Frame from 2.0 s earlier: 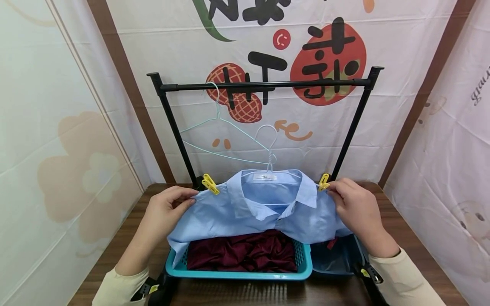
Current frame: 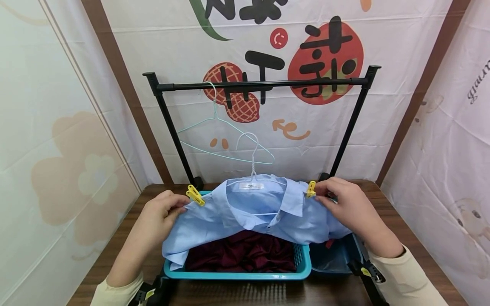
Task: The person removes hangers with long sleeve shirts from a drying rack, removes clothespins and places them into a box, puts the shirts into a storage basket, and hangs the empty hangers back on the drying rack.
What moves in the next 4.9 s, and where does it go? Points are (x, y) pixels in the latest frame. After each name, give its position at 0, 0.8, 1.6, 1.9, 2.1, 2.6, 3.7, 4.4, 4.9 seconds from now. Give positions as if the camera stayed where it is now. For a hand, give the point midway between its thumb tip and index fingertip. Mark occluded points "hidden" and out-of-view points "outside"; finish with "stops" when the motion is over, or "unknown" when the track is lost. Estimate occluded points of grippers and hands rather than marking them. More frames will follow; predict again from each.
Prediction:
white wire hanger: (254, 179) (254, 181) (252, 181) (248, 177) (245, 175) stops
yellow clothespin: (311, 189) (308, 191) (307, 189) (314, 189) (323, 192) (331, 205) (312, 258) stops
left hand: (178, 207) (177, 206) (177, 207) (173, 205) (171, 205) (171, 204) (170, 200) stops
right hand: (304, 196) (298, 191) (302, 183) (309, 184) (316, 189) (324, 202) (321, 218) (325, 206) (308, 204)

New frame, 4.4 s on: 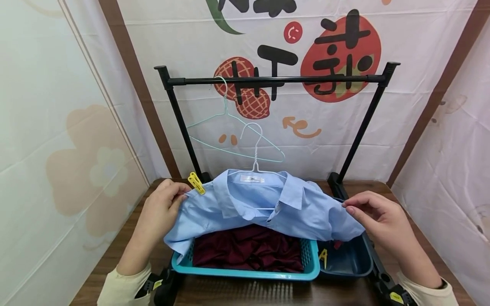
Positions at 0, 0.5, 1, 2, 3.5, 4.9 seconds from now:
light blue shirt: (260, 212) (259, 212) (260, 213) (257, 213) (242, 211) (239, 210)
white wire hanger: (256, 172) (255, 171) (256, 171) (259, 138) (258, 171) (258, 172)
right hand: (337, 207) (320, 204) (288, 189) (214, 169) (181, 182) (179, 170)

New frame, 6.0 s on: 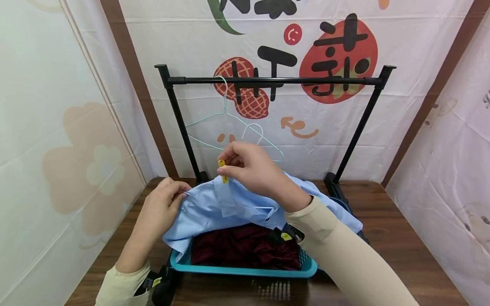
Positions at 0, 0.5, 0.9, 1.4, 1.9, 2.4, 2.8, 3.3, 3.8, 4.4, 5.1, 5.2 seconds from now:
white wire hanger: (259, 140) (256, 167) (255, 171) (254, 171) (253, 169) (250, 165) (249, 164) (248, 163) (252, 166) (257, 173) (261, 178) (261, 178)
yellow clothespin: (223, 171) (251, 170) (274, 172) (305, 176) (329, 185) (347, 195) (350, 202) (343, 229) (341, 264) stops
right hand: (209, 167) (238, 166) (265, 168) (297, 172) (321, 180) (339, 193) (340, 199) (341, 204) (340, 197) (321, 205) stops

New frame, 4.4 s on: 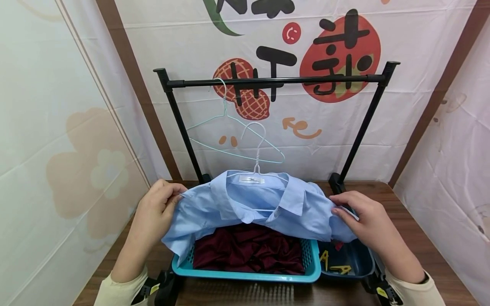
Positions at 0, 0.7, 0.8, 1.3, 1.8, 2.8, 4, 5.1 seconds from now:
light blue shirt: (259, 212) (259, 215) (259, 215) (259, 215) (261, 213) (269, 213) stops
white wire hanger: (256, 174) (259, 179) (260, 180) (260, 180) (264, 176) (257, 179) (254, 183) (254, 185)
left hand: (173, 193) (176, 197) (178, 198) (181, 199) (187, 193) (218, 186) (224, 185) (224, 185)
right hand: (322, 206) (323, 207) (324, 206) (327, 205) (331, 202) (327, 204) (319, 204) (286, 200)

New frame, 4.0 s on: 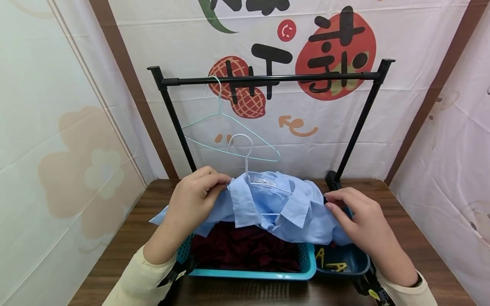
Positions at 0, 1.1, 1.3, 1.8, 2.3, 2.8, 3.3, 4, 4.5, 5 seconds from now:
white wire hanger: (250, 182) (250, 184) (248, 183) (242, 179) (237, 179) (235, 180) (235, 180) (234, 176) (231, 175) (230, 175)
left hand: (220, 185) (219, 184) (217, 184) (212, 181) (208, 182) (205, 182) (205, 181) (203, 175) stops
right hand: (315, 203) (282, 199) (282, 198) (291, 197) (299, 200) (308, 205) (315, 211) (315, 212) (313, 212) (311, 214)

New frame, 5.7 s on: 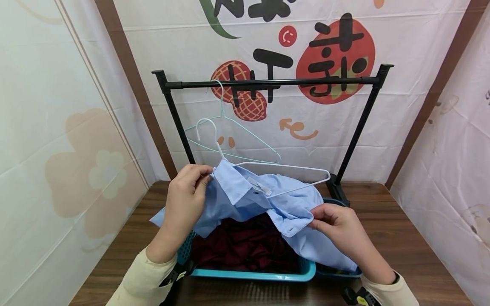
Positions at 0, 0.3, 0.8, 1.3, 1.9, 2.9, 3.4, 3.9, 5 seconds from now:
light blue shirt: (264, 206) (264, 206) (267, 211) (269, 215) (271, 220) stops
white wire hanger: (232, 167) (235, 167) (248, 171) (250, 175) (255, 184) (260, 190) (262, 191) (264, 189) (267, 188)
left hand: (203, 174) (206, 174) (219, 178) (221, 181) (224, 184) (230, 191) (232, 191) (227, 193) (209, 202)
right hand: (297, 220) (290, 229) (281, 240) (293, 240) (338, 211) (314, 215) (313, 218) (317, 215) (322, 211)

